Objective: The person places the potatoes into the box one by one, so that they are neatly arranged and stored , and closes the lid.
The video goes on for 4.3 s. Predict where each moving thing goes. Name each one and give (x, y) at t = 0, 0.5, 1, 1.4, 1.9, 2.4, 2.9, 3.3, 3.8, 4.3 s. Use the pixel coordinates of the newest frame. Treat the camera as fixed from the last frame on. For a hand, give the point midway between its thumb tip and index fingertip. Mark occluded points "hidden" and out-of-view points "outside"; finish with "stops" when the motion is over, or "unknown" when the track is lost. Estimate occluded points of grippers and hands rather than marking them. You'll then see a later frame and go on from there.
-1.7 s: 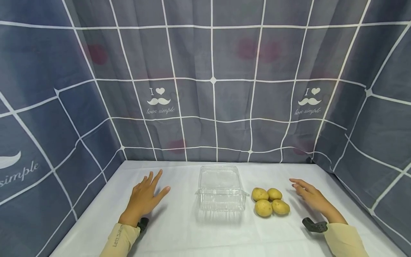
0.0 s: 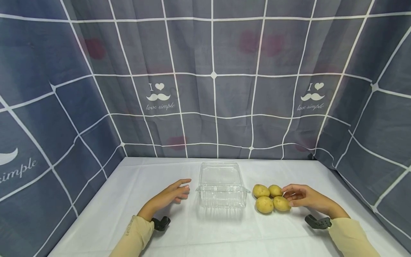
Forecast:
oval yellow potato: (282, 204) (282, 204) (282, 204) (282, 204) (281, 204) (283, 203) (284, 199) (284, 194) (279, 192) (274, 191)
left hand: (188, 186) (192, 186) (195, 186) (198, 186) (199, 187) (199, 189) (200, 192) (200, 193) stops
right hand: (286, 201) (284, 204) (284, 205) (284, 205) (283, 205) (285, 205) (287, 200) (285, 195) (280, 193) (275, 192)

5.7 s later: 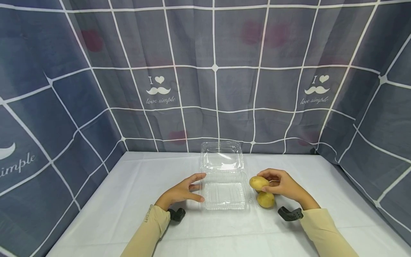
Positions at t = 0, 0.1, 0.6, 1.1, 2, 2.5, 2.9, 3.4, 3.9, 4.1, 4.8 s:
oval yellow potato: (259, 183) (258, 184) (253, 183) (247, 184) (236, 183) (231, 182) (227, 183) (223, 186) (218, 188) (217, 189) (216, 195)
right hand: (260, 184) (258, 184) (254, 184) (248, 186) (237, 184) (231, 183) (227, 185) (223, 188) (219, 190) (217, 191) (216, 198)

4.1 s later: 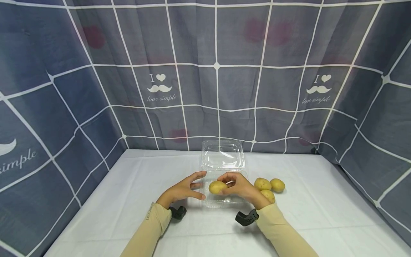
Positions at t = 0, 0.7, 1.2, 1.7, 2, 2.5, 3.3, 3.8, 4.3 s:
oval yellow potato: (218, 188) (216, 193) (215, 196) stops
right hand: (218, 189) (216, 196) (216, 198) (215, 199) (215, 197) (217, 192) (228, 185) (238, 177) (246, 172)

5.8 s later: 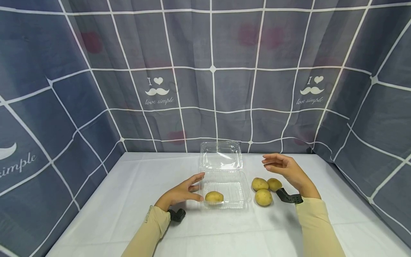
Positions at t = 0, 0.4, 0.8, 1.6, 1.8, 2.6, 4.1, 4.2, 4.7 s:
small round yellow potato: (274, 185) (274, 185) (274, 185) (274, 185) (274, 185) (275, 185) (275, 178) (274, 177) (271, 174)
right hand: (264, 164) (272, 166) (273, 168) (274, 178) (274, 179) (275, 185) (275, 180) (275, 179) (272, 176)

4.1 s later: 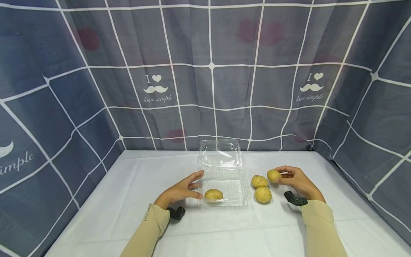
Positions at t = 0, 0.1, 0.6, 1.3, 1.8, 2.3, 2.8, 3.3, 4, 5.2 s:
small round yellow potato: (274, 176) (274, 175) (270, 172) (265, 171) (259, 172) (253, 172) (247, 172) (240, 173) (230, 176) (221, 177)
right hand: (275, 178) (274, 177) (271, 173) (266, 172) (259, 173) (254, 174) (247, 174) (240, 175) (230, 177) (220, 179)

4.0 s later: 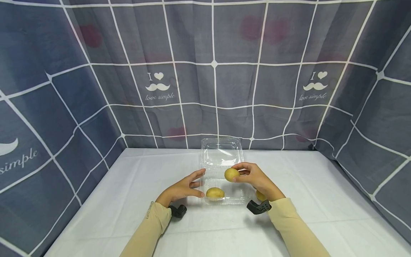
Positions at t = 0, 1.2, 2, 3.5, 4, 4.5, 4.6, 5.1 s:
small round yellow potato: (232, 175) (223, 176) (216, 177) (211, 182) stops
right hand: (231, 176) (221, 177) (215, 179) (210, 184) (210, 183) (213, 181) (213, 181) (218, 182)

